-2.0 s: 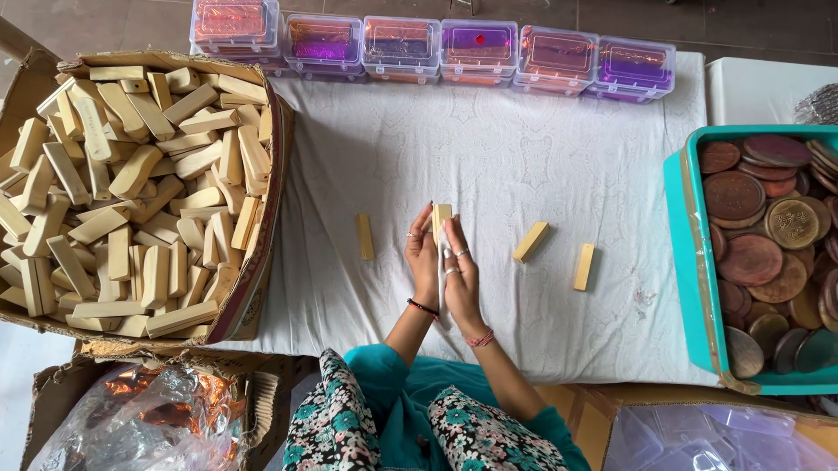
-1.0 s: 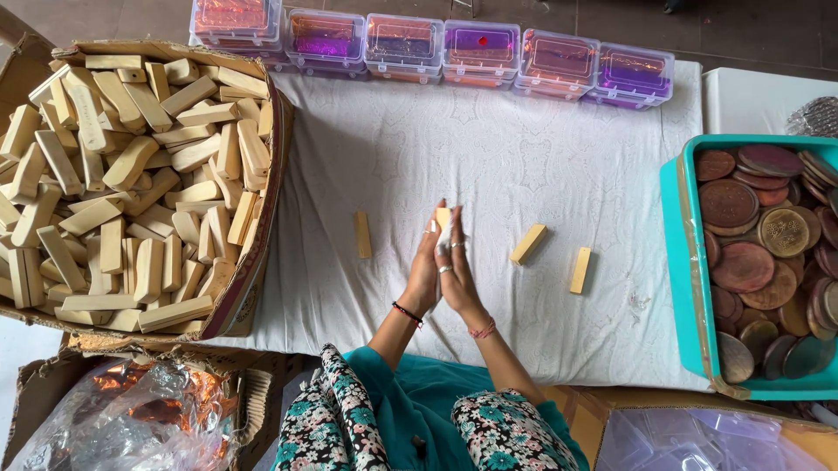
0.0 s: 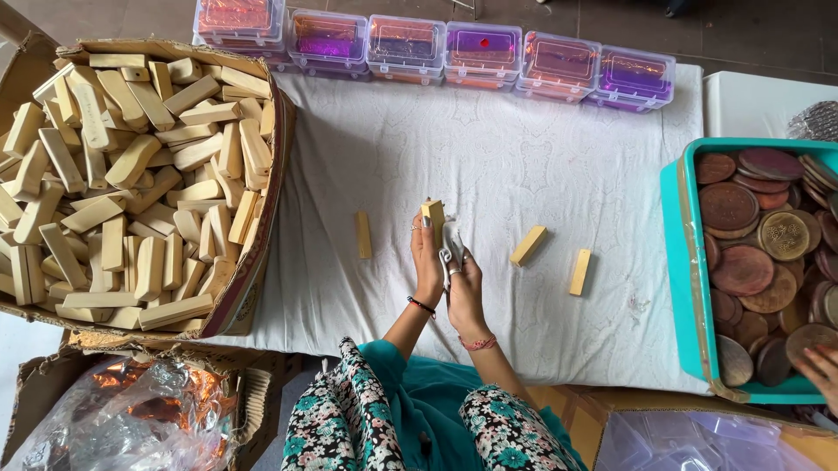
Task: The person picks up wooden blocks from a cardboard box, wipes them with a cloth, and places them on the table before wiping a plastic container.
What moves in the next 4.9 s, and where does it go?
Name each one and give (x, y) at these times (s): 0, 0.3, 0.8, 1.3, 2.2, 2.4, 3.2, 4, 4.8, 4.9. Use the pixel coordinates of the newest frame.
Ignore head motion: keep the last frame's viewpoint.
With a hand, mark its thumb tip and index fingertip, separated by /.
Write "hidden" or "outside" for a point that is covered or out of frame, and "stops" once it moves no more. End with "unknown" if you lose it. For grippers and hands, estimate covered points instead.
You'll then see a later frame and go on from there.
slotted wooden block: (432, 217) (445, 248) (472, 253) (498, 258) stops
slotted wooden block: (364, 234) (364, 234) (364, 234) (363, 228) (469, 231) (449, 219) hidden (430, 233) (417, 223) (425, 226)
small white cloth: (450, 249) (463, 270) (456, 253) (540, 248) (477, 218) (452, 243) (452, 256) (448, 239) (433, 237) (439, 224)
left hand: (432, 225)/(438, 210) (451, 248)/(439, 235) (459, 271)/(442, 244) (368, 249)/(354, 220) (455, 254)/(463, 228) (446, 239)/(442, 211) (449, 253)/(462, 240) (428, 241)/(435, 226) (417, 234)/(415, 215) (421, 239)/(423, 217)
right hand: (452, 258)/(447, 243) (466, 269)/(459, 255) (463, 260)/(465, 240) (547, 259)/(551, 231) (482, 224)/(490, 199) (456, 247)/(465, 217) (457, 221)/(470, 187) (441, 279)/(438, 262) (436, 267)/(431, 255) (437, 265)/(427, 252)

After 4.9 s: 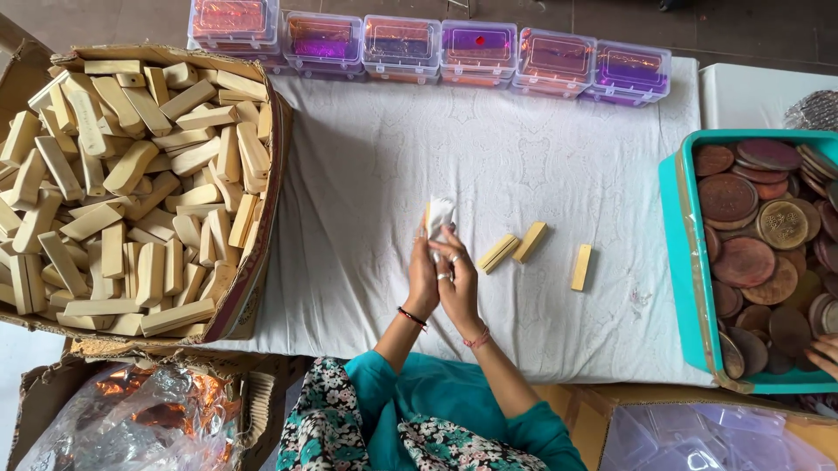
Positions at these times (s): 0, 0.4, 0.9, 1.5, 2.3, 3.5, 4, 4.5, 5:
slotted wooden block: (427, 220) (425, 217) (436, 235) (432, 221) (434, 223) hidden (441, 219) (434, 213) (451, 252)
small white cloth: (440, 218) (443, 217) (453, 199) (452, 217) (453, 216) (454, 204) (455, 214) (444, 224) (467, 229)
left hand: (422, 234)/(423, 213) (424, 235)/(426, 215) (437, 240)/(432, 207) (426, 224)/(422, 199) (430, 227)/(432, 207) (430, 234)/(446, 219) (432, 229)/(448, 217) (426, 231)/(447, 220) (439, 236)/(458, 257)
right hand: (438, 260)/(428, 247) (438, 257)/(433, 232) (443, 239)/(446, 209) (448, 254)/(452, 224) (449, 263)/(456, 230) (444, 239)/(459, 204) (452, 238)/(464, 217) (439, 261)/(437, 240) (469, 236)/(467, 226)

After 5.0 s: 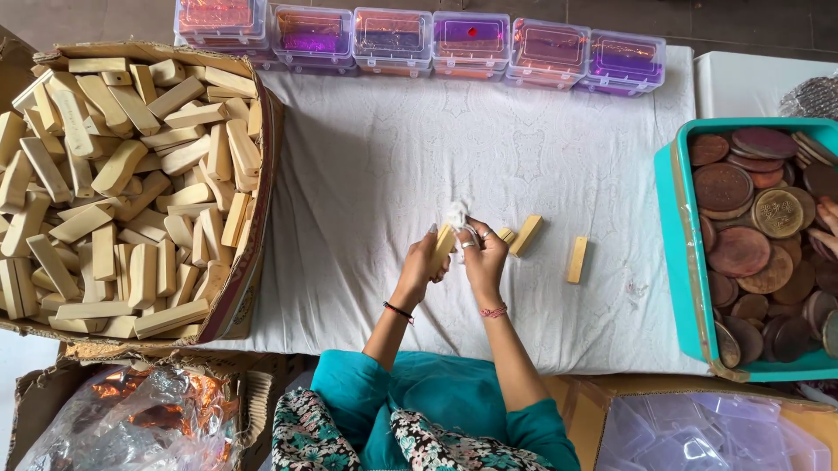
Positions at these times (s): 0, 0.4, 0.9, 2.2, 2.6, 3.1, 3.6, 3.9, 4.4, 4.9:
slotted wooden block: (501, 239) (501, 239) (501, 239) (468, 282) (398, 262) (362, 250) (333, 246) stops
slotted wooden block: (443, 246) (462, 239) (475, 233) (427, 268) (400, 273) (365, 255) hidden hidden hidden hidden
slotted wooden block: (525, 234) (525, 234) (525, 234) (525, 234) (525, 234) (525, 234) (525, 234) (525, 234) (457, 249) (384, 257)
slotted wooden block: (576, 259) (576, 259) (576, 259) (576, 259) (576, 259) (576, 259) (583, 257) (583, 271) (477, 253) (405, 258)
small white cloth: (458, 222) (499, 287) (514, 278) (488, 309) (425, 271) (461, 284) (469, 292) (473, 296) (480, 304) (415, 295)
left hand: (430, 230)/(450, 250) (464, 255)/(456, 240) (375, 340)/(358, 308) (413, 280)/(421, 252) (399, 282)/(391, 258) (360, 271)/(351, 258) (335, 263)/(321, 253) (346, 265)/(306, 248) (424, 282)/(433, 275) (396, 265)/(419, 260)
right hand: (460, 229)/(458, 219) (495, 292)/(494, 282) (501, 273)/(511, 268) (478, 304)/(485, 285) (414, 271)/(404, 256) (448, 282)/(450, 261) (579, 271)/(603, 273) (579, 283)/(596, 289) (466, 272)/(469, 271) (415, 274)/(424, 263)

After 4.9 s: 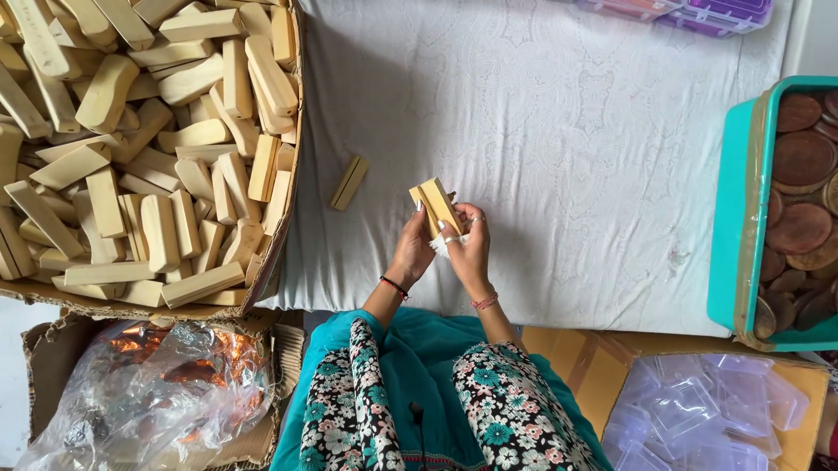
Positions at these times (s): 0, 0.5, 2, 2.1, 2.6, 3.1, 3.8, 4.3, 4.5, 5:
slotted wooden block: (441, 207) (432, 206) (411, 122) stops
small white cloth: (444, 245) (448, 241) hidden hidden (634, 411) (626, 374) (457, 222) (489, 188) (448, 208) (482, 192)
translucent lilac plastic container: hidden hidden (660, 452) (661, 458) (658, 438) (621, 337) (471, 210) (498, 188) (479, 200) (475, 192)
left hand: (420, 206)/(444, 199) (432, 206)/(445, 201) (459, 238)/(452, 210) (467, 254)/(463, 227) (477, 260)/(473, 243) (506, 278)/(524, 261) (449, 230)/(416, 196) (451, 250)/(427, 191) (461, 243)/(429, 179) (454, 237)/(458, 194)
right hand: (447, 221)/(455, 208) (444, 230)/(446, 202) (652, 367)/(670, 375) (657, 398)/(686, 417) (621, 391)/(651, 387) (587, 357)/(629, 342) (464, 238)/(462, 214) (505, 206)/(502, 177) (459, 222)/(452, 196) (531, 200)/(540, 171)

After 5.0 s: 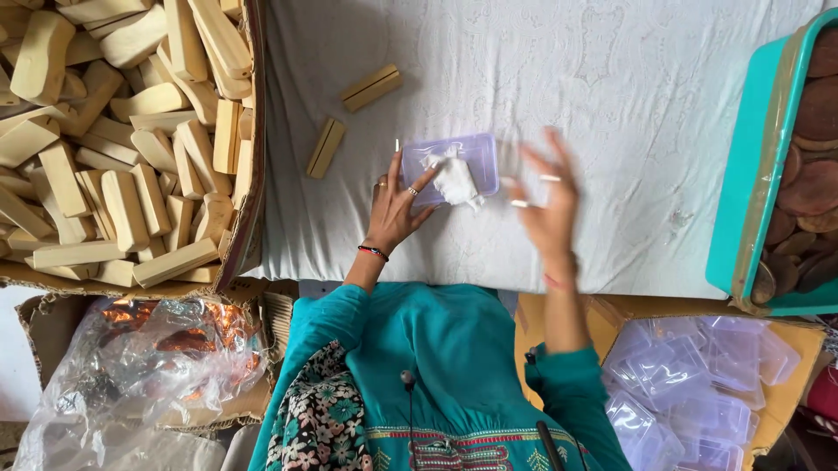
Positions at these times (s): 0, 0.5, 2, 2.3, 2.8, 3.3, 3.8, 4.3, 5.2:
small white cloth: (456, 182) (456, 182) (467, 157) (470, 144) (440, 179) (443, 163) (509, 130) (509, 141) (490, 152)
translucent lilac plastic container: (450, 167) (446, 154) (450, 175) (448, 166) (428, 171) (467, 164) (467, 167) (463, 162) (466, 157)
left hand: (432, 210)/(434, 167) (417, 196)/(430, 159) (286, 415)/(354, 334) (524, 396)/(540, 393) (426, 225)/(430, 188) (441, 186)/(421, 137) (446, 201)/(418, 133) (445, 200)/(422, 133) (446, 198)/(419, 126)
right hand: (508, 180)/(518, 150) (499, 267)/(501, 242) (456, 191)/(450, 161) (466, 176)/(461, 144) (452, 203)/(432, 184) (444, 184)/(444, 153) (467, 161)/(459, 131) (469, 183)/(494, 149) (477, 183)/(481, 151)

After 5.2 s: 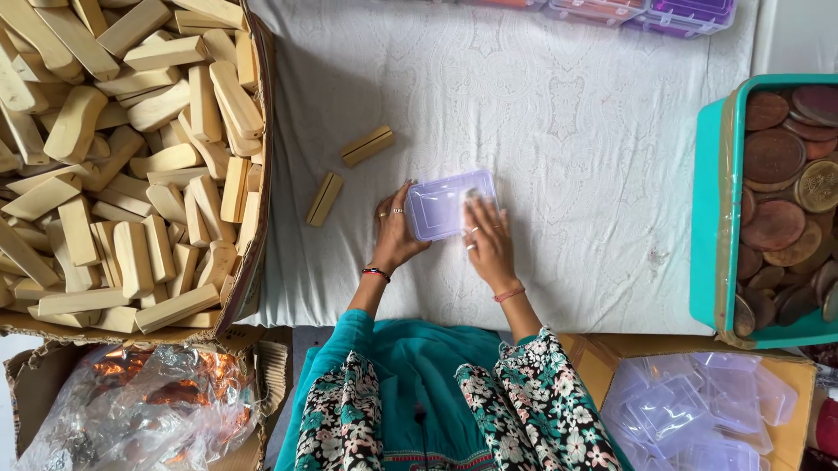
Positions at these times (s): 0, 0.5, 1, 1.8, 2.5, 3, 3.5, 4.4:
small white cloth: (471, 199) (506, 167) (502, 167) (493, 168) (458, 162) (511, 154) (517, 207) (467, 183)
translucent lilac plastic container: (450, 204) (459, 203) (492, 195) (449, 207) (439, 158) (440, 169) (448, 207) (480, 266)
left hand: (434, 244)/(408, 181) (448, 239)/(433, 190) (448, 211)/(432, 171) (466, 234)/(440, 209) (392, 187)/(417, 168) (401, 195)/(397, 165) (415, 206)/(404, 162) (464, 303)/(470, 203)
right hand: (462, 229)/(463, 201) (475, 188)/(493, 160) (495, 221)/(514, 196) (508, 202)/(494, 161) (465, 194)/(457, 177) (535, 169)/(537, 155) (503, 207)/(514, 187) (477, 199)/(469, 186)

